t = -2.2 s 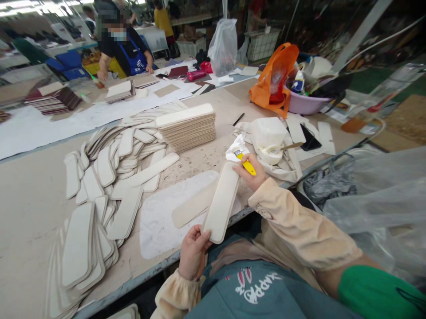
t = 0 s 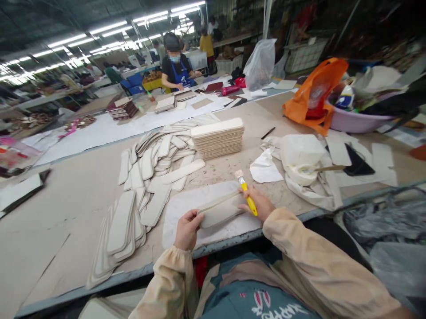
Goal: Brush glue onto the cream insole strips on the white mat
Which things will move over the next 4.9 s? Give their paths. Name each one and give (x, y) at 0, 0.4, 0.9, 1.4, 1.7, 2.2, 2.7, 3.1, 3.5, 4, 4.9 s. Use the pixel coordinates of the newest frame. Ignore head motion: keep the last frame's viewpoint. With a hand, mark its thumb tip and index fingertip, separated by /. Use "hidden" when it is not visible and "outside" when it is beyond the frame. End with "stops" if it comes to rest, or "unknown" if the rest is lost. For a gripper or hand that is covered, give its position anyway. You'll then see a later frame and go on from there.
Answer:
yellow-handled glue brush: (248, 196) (254, 205) (257, 219) (260, 219) (260, 207) (252, 202) (253, 203) (253, 186) (254, 110) (247, 109) (219, 207)
cream layered insole strip: (222, 210) (226, 215) (227, 223) (223, 222) (220, 214) (224, 213) (226, 213) (223, 202) (216, 134) (218, 128) (215, 127)
left hand: (206, 213)/(202, 216) (198, 198)/(197, 204) (196, 205)/(194, 200) (192, 204)/(190, 200) (193, 202)/(188, 197) (238, 222)/(231, 202) (210, 212)/(206, 199) (202, 203)/(201, 190) (194, 135)/(191, 136) (194, 128)/(189, 127) (199, 228)/(204, 224)
right hand: (243, 205)/(246, 200) (246, 215)/(253, 209) (247, 225)/(256, 219) (249, 228)/(259, 220) (248, 213)/(257, 209) (245, 207)/(250, 204) (245, 207)/(249, 205) (244, 191)/(250, 191) (240, 117)/(250, 113) (236, 110)/(244, 108) (214, 205)/(214, 211)

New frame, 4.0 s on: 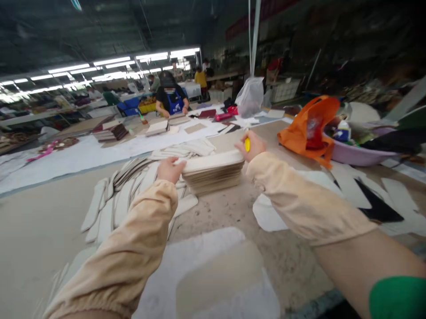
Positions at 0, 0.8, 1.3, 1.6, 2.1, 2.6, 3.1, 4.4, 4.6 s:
yellow-handled glue brush: (247, 142) (218, 292) (261, 258) (419, 277) (381, 239) (400, 240) (373, 232) (214, 296) (218, 292)
left hand: (184, 161)/(178, 159) outside/(195, 312) outside/(194, 315) outside/(193, 314) outside/(192, 313) outside/(193, 314) stops
right hand: (234, 143)/(243, 140) (210, 288)/(211, 296) (253, 255)/(253, 261) (386, 260)/(371, 258) (362, 228)/(357, 232) (387, 228)/(378, 229) (356, 222)/(354, 226) (207, 294)/(209, 299) (214, 287)/(217, 295)

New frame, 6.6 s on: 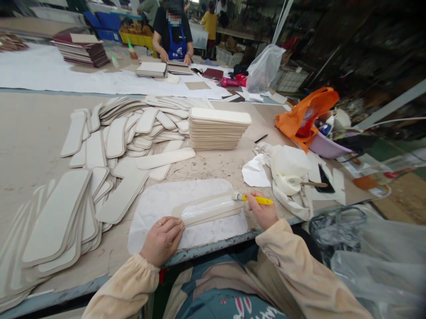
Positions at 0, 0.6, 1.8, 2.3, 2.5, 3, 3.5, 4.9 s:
yellow-handled glue brush: (254, 198) (215, 200) (255, 202) (243, 210) (228, 219) (218, 225) (213, 225) (212, 221)
right hand: (247, 195)/(246, 200) (211, 196)/(209, 201) (249, 200)/(247, 202) (236, 209)/(234, 210) (227, 217)/(225, 217) (217, 223)/(215, 222) (211, 224)/(212, 225) (206, 220)/(202, 224)

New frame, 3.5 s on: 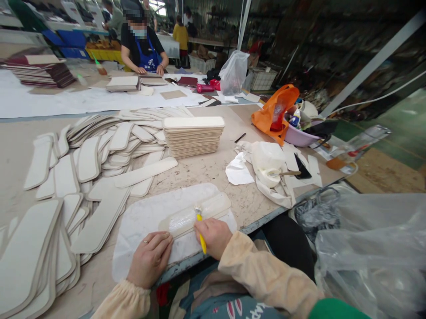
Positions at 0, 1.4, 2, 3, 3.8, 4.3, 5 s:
yellow-handled glue brush: (201, 232) (197, 228) (193, 228) (193, 221) (203, 239) (237, 211) (239, 210)
right hand: (199, 231)/(200, 232) (190, 229)/(188, 233) (190, 223)/(191, 231) (189, 218)/(187, 223) (200, 237)/(197, 237) (229, 210)/(227, 212) (234, 210)/(231, 207)

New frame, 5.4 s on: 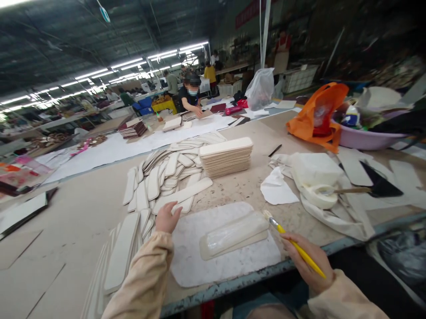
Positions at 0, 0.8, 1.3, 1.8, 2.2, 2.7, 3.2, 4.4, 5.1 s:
yellow-handled glue brush: (293, 244) (301, 243) (290, 235) (280, 220) (268, 215) (268, 215) (268, 214) (268, 216) (252, 231)
cream insole top strip: (162, 222) (167, 217) (240, 266) (238, 234) (235, 230) (234, 231) (233, 230) (233, 230) (231, 233)
left hand: (180, 208)/(178, 204) (168, 197)/(167, 196) (195, 282)/(197, 283) (208, 242)/(204, 235) (208, 237)/(203, 232) (208, 238)/(204, 233) stops
right hand: (287, 245)/(282, 238) (295, 246)/(291, 239) (284, 248)/(283, 234) (266, 226)/(276, 221) (257, 219)/(264, 216) (257, 219)/(261, 216) (261, 221)/(262, 216) (264, 222)/(262, 217) (244, 245)/(247, 233)

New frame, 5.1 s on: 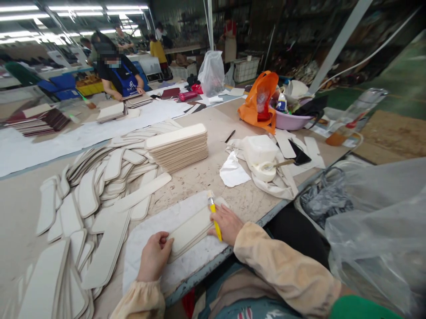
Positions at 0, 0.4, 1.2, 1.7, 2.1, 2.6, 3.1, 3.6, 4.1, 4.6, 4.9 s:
yellow-handled glue brush: (215, 218) (228, 210) (228, 210) (230, 197) (232, 178) (247, 160) (248, 161) (247, 161) (229, 129) (207, 121) (220, 130)
beige insole base strip: hidden hidden hidden hidden (200, 216) (220, 211) (223, 210) (222, 209) (185, 156) (175, 136) (175, 137)
cream insole top strip: (193, 227) (197, 223) (197, 224) (197, 224) (199, 216) (221, 211) (224, 210) (222, 208) (185, 155) (174, 135) (175, 136)
left hand: (172, 238)/(168, 237) (169, 240)/(164, 228) (191, 261)/(177, 240) (187, 259)/(179, 239) (182, 234)/(181, 220) (216, 243)/(219, 233) (218, 246)/(220, 242) (218, 242)/(218, 238) (153, 166)/(156, 172) (148, 134)/(145, 137) (147, 166)/(144, 164)
right hand: (209, 234)/(210, 221) (222, 222)/(223, 216) (223, 221)/(224, 216) (219, 207)/(225, 200) (218, 190)/(229, 180) (229, 165)/(242, 159) (231, 170)/(242, 161) (234, 166)/(243, 161) (217, 134)/(225, 132) (198, 119)/(205, 120) (209, 138)/(214, 132)

